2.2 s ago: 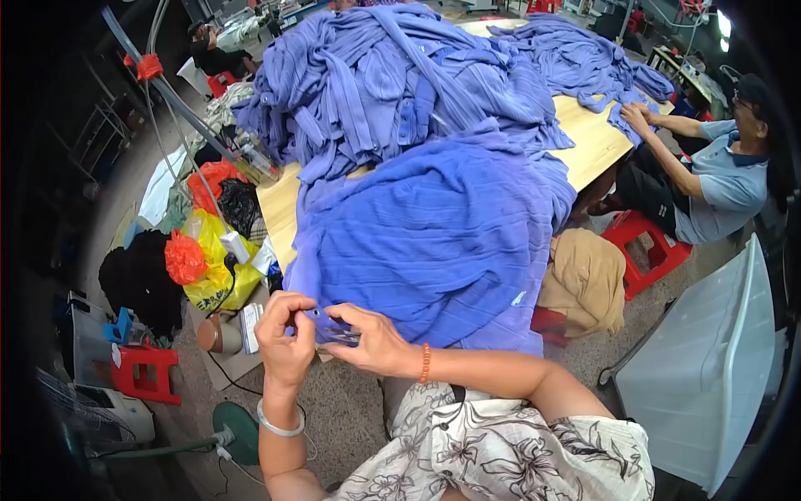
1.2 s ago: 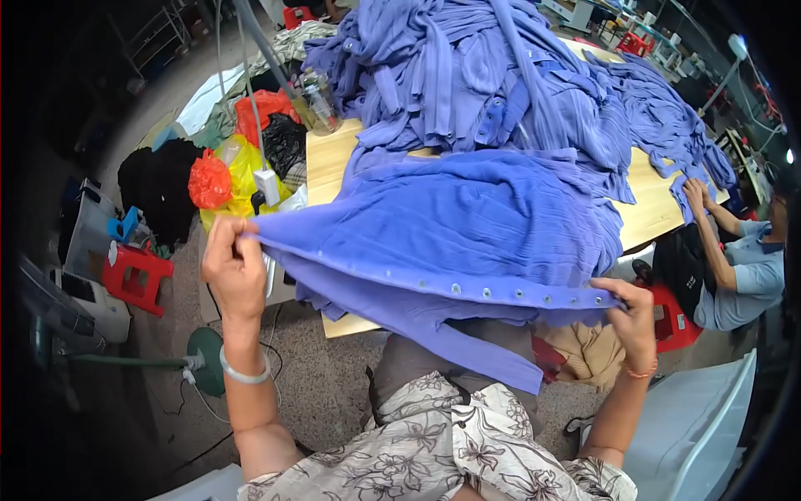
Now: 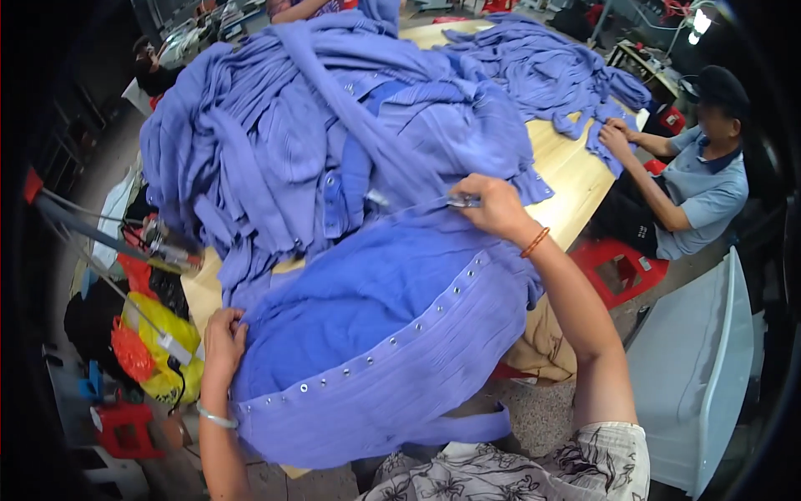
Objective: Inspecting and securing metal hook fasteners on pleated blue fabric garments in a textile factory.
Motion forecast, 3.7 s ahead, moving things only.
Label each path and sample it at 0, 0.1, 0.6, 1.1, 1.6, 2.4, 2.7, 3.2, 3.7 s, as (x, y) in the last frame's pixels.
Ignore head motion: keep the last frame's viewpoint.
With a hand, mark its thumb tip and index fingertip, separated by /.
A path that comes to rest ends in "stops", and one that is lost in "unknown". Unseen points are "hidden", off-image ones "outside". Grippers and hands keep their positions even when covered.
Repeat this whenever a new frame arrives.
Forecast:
blue pleated cardigan with metal hooks: (382, 332) (380, 336) (377, 330) (381, 354) (380, 363) (364, 367) stops
small metal thread snips: (463, 200) (463, 202) (510, 188) (547, 266) (565, 262) (570, 270) (567, 292) (436, 385) (346, 416)
left hand: (241, 329)/(238, 318) (242, 330)/(239, 320) (188, 350)/(185, 342) (243, 417)/(241, 404) (268, 442)/(267, 438) (321, 416)/(307, 411) (321, 401)/(315, 395) (322, 425)/(319, 422) (334, 426)/(330, 424)
right hand: (457, 206)/(455, 194) (454, 208)/(452, 193) (488, 193)/(487, 180) (540, 270)/(530, 258) (558, 263)/(546, 251) (562, 270)/(556, 261) (559, 286)/(553, 277) (437, 399)/(416, 368) (359, 421)/(336, 401)

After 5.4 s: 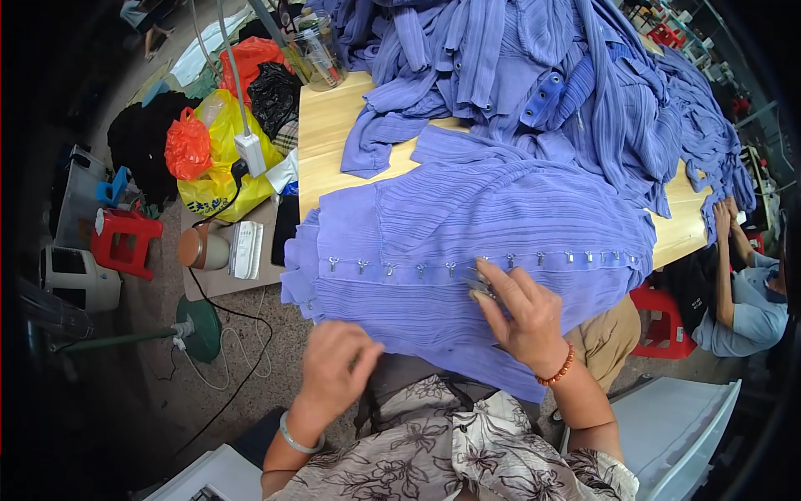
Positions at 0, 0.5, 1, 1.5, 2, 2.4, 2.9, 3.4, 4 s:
small metal thread snips: (483, 288) (473, 296) (471, 299) (473, 301) (475, 302) (476, 302) (475, 300) (468, 310) (391, 295)
left hand: (379, 349)/(367, 351) (365, 273)/(360, 261) (373, 274)/(376, 264) (382, 303)/(376, 281) (392, 296)/(394, 281) (377, 284)/(375, 271) (385, 272)/(387, 261) (368, 297)/(369, 294) (371, 301)/(370, 298)
right hand: (478, 296)/(482, 261) (470, 309)/(469, 275) (468, 311)/(467, 277) (470, 314)/(468, 279) (473, 317)/(472, 281) (472, 315)/(471, 281) (473, 315)/(472, 281) (468, 322)/(466, 287) (408, 308)/(391, 275)

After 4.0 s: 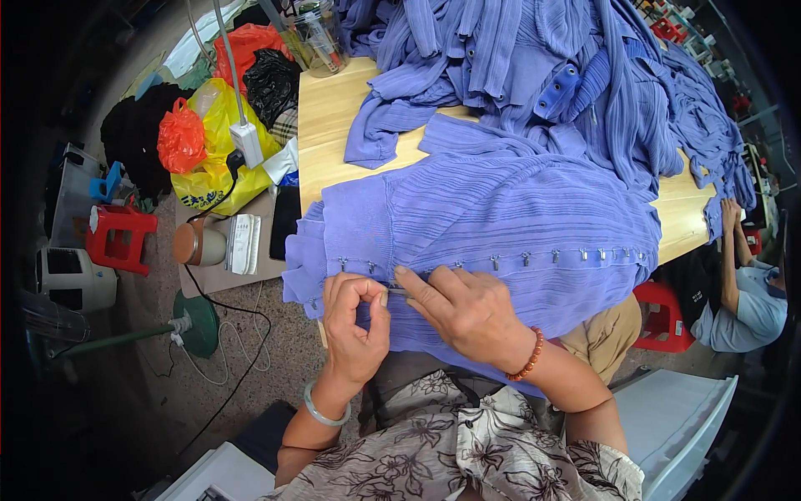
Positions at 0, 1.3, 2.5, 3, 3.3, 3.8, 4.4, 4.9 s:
small metal thread snips: (400, 292) (439, 289) (419, 294) (421, 293) (408, 286) (412, 288) (408, 285) (377, 279)
left hand: (378, 298)/(378, 296) (329, 302)/(322, 290) (358, 274)/(361, 254) (354, 265)/(355, 259) (339, 296)/(340, 288) (364, 271)/(363, 253) (358, 267)/(358, 261) (352, 287)/(353, 279)
right hand: (417, 305)/(401, 272) (442, 301)/(433, 266) (428, 309)/(418, 274) (429, 309)/(418, 275) (420, 303)/(408, 265) (422, 302)/(410, 264) (420, 301)/(407, 263) (407, 292)/(384, 253)

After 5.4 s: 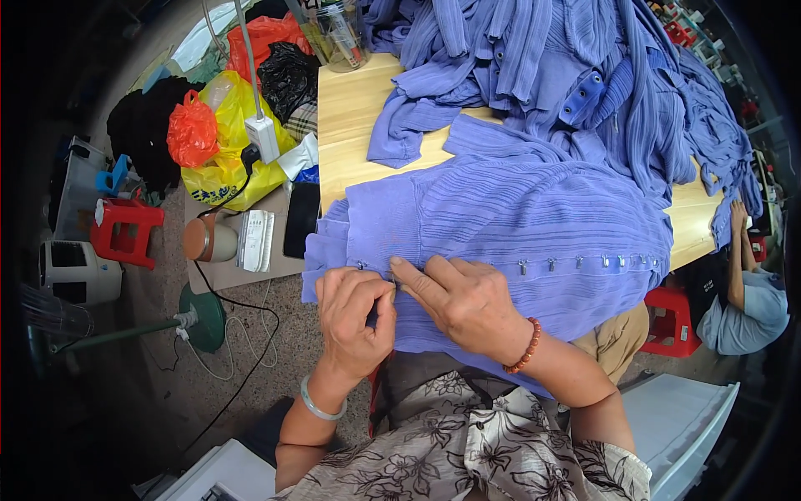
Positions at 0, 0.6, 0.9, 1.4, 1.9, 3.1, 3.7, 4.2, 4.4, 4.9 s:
small metal thread snips: (402, 287) (408, 294) (419, 278) (421, 281) (380, 273) (384, 266) (502, 276) (534, 285) (533, 284) (525, 297)
left hand: (386, 294)/(387, 288) (388, 309)/(387, 305) (280, 307)/(277, 316) (343, 254)/(340, 247) (338, 278)/(338, 274) (343, 317)/(343, 314) (327, 301)/(324, 299) (436, 278)/(441, 255) (432, 271)/(440, 256) (414, 283)/(419, 279)
right hand: (429, 297)/(402, 261) (419, 298)/(399, 268) (426, 290)/(416, 255) (429, 296)/(420, 259) (393, 287)/(378, 251) (397, 280)/(382, 248) (498, 287)/(508, 249) (527, 296)/(542, 262) (526, 298)/(541, 264) (519, 307)/(531, 273)

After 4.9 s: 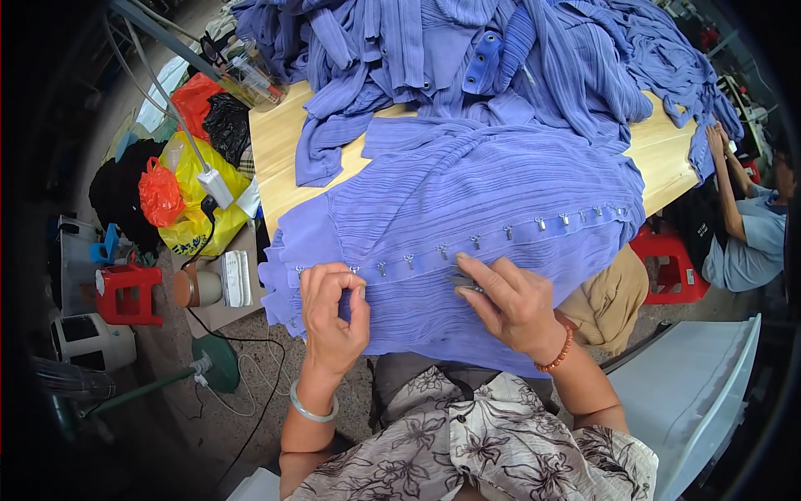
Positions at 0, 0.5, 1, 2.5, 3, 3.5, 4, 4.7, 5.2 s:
small metal thread snips: (466, 282) (454, 284) (457, 283) (406, 270) (493, 253) (515, 259) (511, 261) (510, 269) (491, 268)
left hand: (356, 290)/(357, 285) (381, 273)/(378, 259) (374, 275)/(376, 271) (360, 328)/(359, 323) (280, 310)/(266, 298) (277, 296)/(274, 281) (443, 279)/(416, 263) (430, 265)/(424, 263) (435, 274)/(427, 271)
right hand: (465, 292)/(463, 256) (455, 296)/(448, 259) (457, 295)/(450, 258) (417, 281)/(403, 248) (491, 266)/(496, 228) (509, 271)/(519, 235) (508, 275)/(517, 238) (501, 280)/(509, 243) (486, 280)/(489, 243)

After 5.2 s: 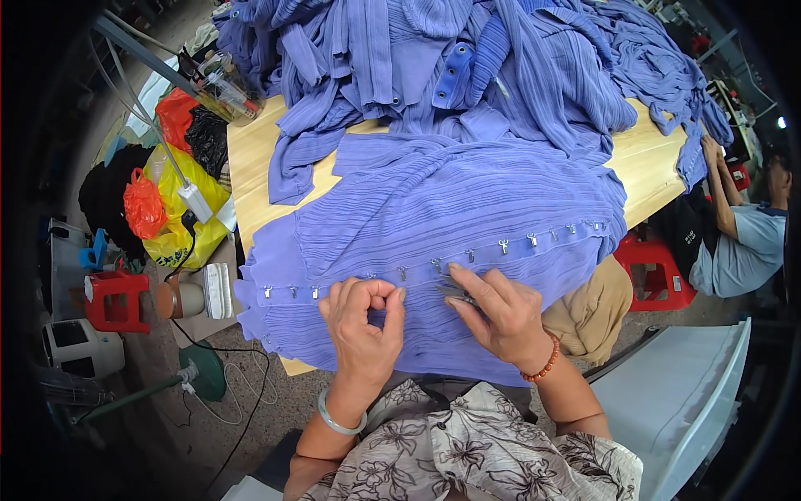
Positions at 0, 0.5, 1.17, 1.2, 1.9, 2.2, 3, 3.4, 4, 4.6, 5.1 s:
small metal thread snips: (458, 292) (448, 295) (449, 307) (452, 308) (436, 288) (409, 283) (481, 284) (484, 287) (444, 287) (437, 295) (478, 279)
left hand: (403, 296)/(394, 294) (388, 287)/(377, 283) (382, 269)/(377, 270) (381, 268)/(377, 269) (386, 279)/(381, 281) (388, 285)/(383, 287) (414, 326)/(407, 323) (410, 268)/(414, 258) (404, 287)/(404, 283) (419, 305)/(420, 298) (471, 390)/(467, 386)
right hand: (454, 303)/(455, 267) (442, 306)/(447, 272) (445, 320)/(449, 289) (447, 320)/(451, 290) (437, 299)/(436, 269) (420, 292)/(411, 265) (480, 295)/(487, 263) (480, 299)/(486, 266) (450, 302)/(451, 268) (442, 301)/(436, 270) (473, 289)/(480, 256)

